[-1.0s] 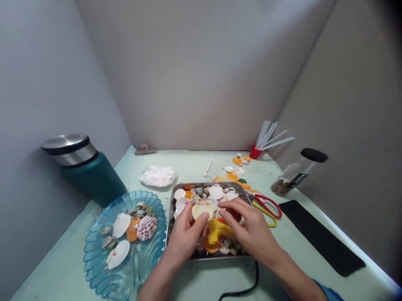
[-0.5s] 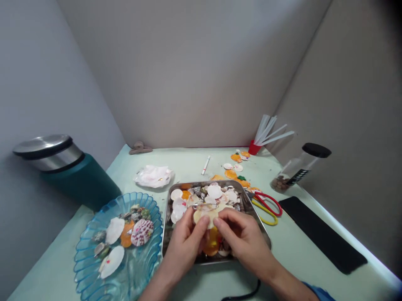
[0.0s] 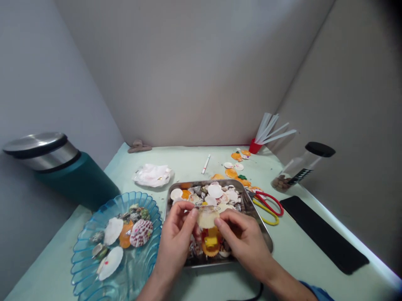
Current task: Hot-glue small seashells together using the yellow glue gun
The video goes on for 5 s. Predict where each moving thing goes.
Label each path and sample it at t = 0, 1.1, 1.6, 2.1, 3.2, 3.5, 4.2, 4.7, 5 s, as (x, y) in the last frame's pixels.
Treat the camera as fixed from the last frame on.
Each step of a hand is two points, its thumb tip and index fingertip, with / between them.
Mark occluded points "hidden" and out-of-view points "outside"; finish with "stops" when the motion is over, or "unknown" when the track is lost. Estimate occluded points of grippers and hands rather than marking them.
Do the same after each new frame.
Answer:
yellow hot glue gun: (212, 238) (212, 238) (212, 238) (212, 238) (212, 238) (212, 238) (212, 238) (211, 230) (226, 206)
cream scallop shell with pink-patterned back: (208, 218) (211, 218) (209, 222) (208, 224) (207, 228) (207, 228) (196, 219) (180, 208) (180, 209)
left hand: (198, 209)/(195, 209) (205, 213)/(203, 215) (210, 218)/(206, 231) (211, 218)/(210, 226) (211, 222)/(207, 232) (212, 221)/(208, 232) (199, 211)/(198, 219) (182, 204)/(183, 209) (183, 204)/(184, 210)
right hand: (217, 219)/(220, 233) (219, 221)/(224, 236) (224, 216)/(222, 224) (223, 219)/(224, 231) (224, 223)/(226, 240) (223, 223)/(226, 241) (221, 222)/(219, 232) (225, 235)/(217, 222) (225, 221)/(221, 203)

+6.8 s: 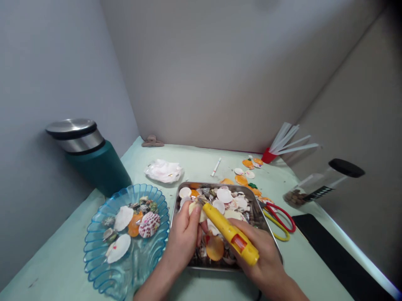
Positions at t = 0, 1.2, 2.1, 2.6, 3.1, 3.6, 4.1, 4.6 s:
yellow hot glue gun: (230, 232) (230, 232) (254, 209) (247, 208) (246, 209) (248, 209) (250, 222) (249, 214)
cream scallop shell with pink-patterned back: (197, 211) (195, 210) (201, 213) (214, 225) (216, 227) stops
left hand: (201, 205)/(201, 216) (199, 204)/(198, 214) (205, 208)/(203, 217) (219, 221)/(214, 231) (223, 225)/(219, 235) (218, 224)/(214, 234) (217, 225)/(214, 232) (221, 226)/(217, 235)
right hand: (236, 240)/(227, 225) (233, 238)/(226, 225) (236, 222)/(237, 215) (229, 217)/(229, 214) (228, 220)/(228, 216) (229, 222)/(229, 217) (230, 228)/(228, 220) (230, 225)/(229, 219)

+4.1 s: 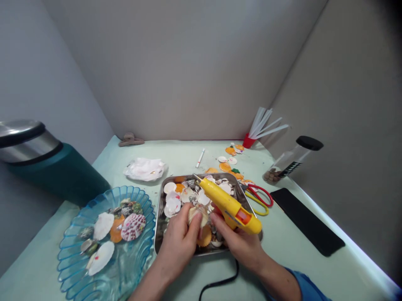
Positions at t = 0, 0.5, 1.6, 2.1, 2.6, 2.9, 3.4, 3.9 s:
yellow hot glue gun: (230, 206) (229, 198) (229, 194) (220, 216) (221, 217) (216, 221) (216, 217) (214, 218)
cream scallop shell with pink-patterned back: (199, 216) (199, 217) (195, 214) (182, 206) (183, 207) (183, 208) (181, 206) (180, 206)
left hand: (201, 214)/(199, 222) (204, 215)/(202, 223) (199, 208)/(195, 218) (184, 199)/(185, 209) unknown
right hand: (213, 215)/(211, 208) (212, 212)/(211, 206) (214, 209)/(212, 206) (216, 224)/(211, 216) stops

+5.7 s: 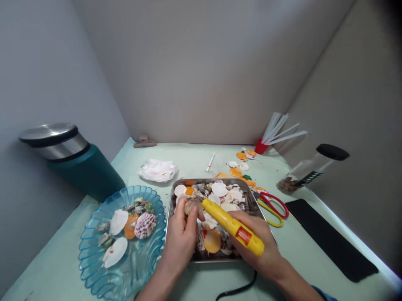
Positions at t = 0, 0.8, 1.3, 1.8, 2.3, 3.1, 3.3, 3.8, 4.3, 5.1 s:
yellow hot glue gun: (232, 226) (231, 227) (230, 226) (230, 226) (229, 226) (239, 220) (238, 221) (239, 222) (239, 220) (259, 201)
cream scallop shell with pink-patterned back: (193, 207) (192, 206) (192, 205) (192, 205) (190, 205) (159, 209) (125, 215) (123, 219) (129, 219) (132, 218)
left hand: (199, 208)/(197, 207) (199, 206)/(195, 204) (198, 204)/(196, 207) (197, 203)/(194, 206) (195, 203)/(192, 206) (159, 212)/(161, 206) (113, 220)/(127, 209) (107, 228)/(120, 210) (121, 226)/(127, 225) (188, 226)/(192, 226)
right hand: (230, 231)/(224, 223) (229, 232)/(224, 222) (229, 230)/(224, 222) (231, 231)/(224, 221) (229, 230)/(224, 223) (231, 228)/(229, 217) (231, 229)/(229, 217) (232, 232)/(230, 217) (233, 229)/(231, 216) (245, 211)/(244, 205)

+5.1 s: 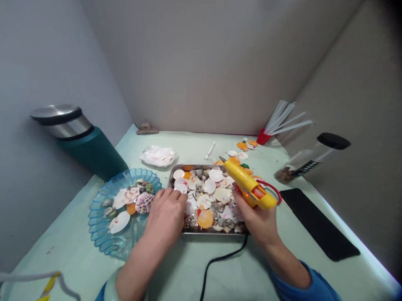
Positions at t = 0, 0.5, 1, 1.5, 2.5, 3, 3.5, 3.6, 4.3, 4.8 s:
yellow hot glue gun: (249, 184) (248, 185) (248, 185) (246, 186) (237, 184) (241, 182) (237, 183) (236, 184) stops
white scallop shell with red spot: (181, 186) (181, 186) (181, 186) (192, 189) (214, 196) (217, 193) (216, 193) (215, 194) (213, 200) (212, 198)
left hand: (182, 203)/(186, 204) (176, 195)/(181, 196) (178, 189)/(181, 192) (180, 182)/(184, 184) (205, 185)/(206, 189) (193, 199)/(195, 201) (203, 190)/(203, 193) (207, 193)/(207, 196) (209, 192)/(210, 197) (216, 194)/(211, 190)
right hand: (235, 192)/(235, 187) (234, 192)/(235, 188) (234, 193)/(235, 186) (233, 193)/(234, 186) (226, 195)/(225, 189) (228, 191)/(227, 190) (226, 193)/(227, 188) (225, 196)/(225, 190) (221, 199)/(220, 193) (222, 197)/(220, 190)

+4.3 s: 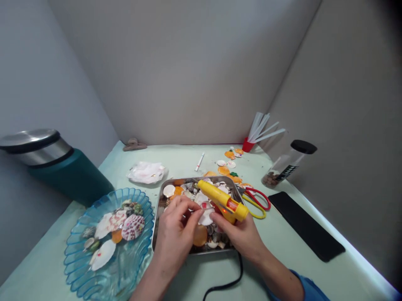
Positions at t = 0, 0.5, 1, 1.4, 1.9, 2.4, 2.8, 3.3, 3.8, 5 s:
yellow hot glue gun: (222, 200) (224, 199) (225, 197) (225, 196) (224, 196) (222, 200) (216, 207) (213, 213) (211, 218) (219, 203)
white scallop shell with red spot: (206, 214) (206, 212) (206, 215) (207, 217) (206, 217) (193, 210) (189, 209) (187, 207) stops
left hand: (199, 208)/(200, 214) (206, 209)/(202, 205) (205, 210)/(202, 206) (208, 212)/(202, 209) (205, 212)/(201, 209) (190, 203)/(186, 203) (186, 202)/(181, 203) (185, 202)/(180, 203) (185, 203)/(181, 203) (182, 202)/(178, 201)
right hand: (212, 214)/(211, 207) (213, 212)/(211, 204) (214, 209)/(215, 205) (215, 209)/(215, 203) (213, 211)/(213, 206) (214, 214)/(210, 202) (210, 219)/(206, 210) (211, 222)/(208, 216) (213, 226)/(204, 217) (212, 218)/(211, 214)

